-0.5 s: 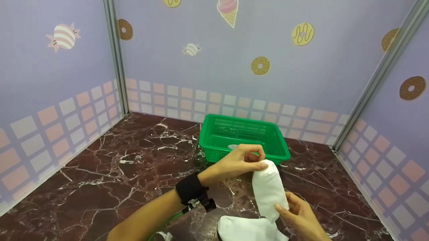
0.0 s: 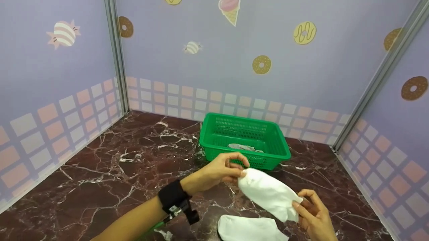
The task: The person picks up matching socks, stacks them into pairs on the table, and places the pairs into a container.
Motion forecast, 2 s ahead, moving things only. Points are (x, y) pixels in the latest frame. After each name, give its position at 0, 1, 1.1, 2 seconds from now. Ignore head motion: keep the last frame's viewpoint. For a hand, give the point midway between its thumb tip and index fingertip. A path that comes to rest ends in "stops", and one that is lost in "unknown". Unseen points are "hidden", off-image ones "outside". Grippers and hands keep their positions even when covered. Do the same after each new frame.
white ankle sock: (269, 194) (251, 228) stops
left hand: (243, 170) (220, 225) (219, 225) (223, 221)
right hand: (291, 197) (270, 223) (270, 224) unknown

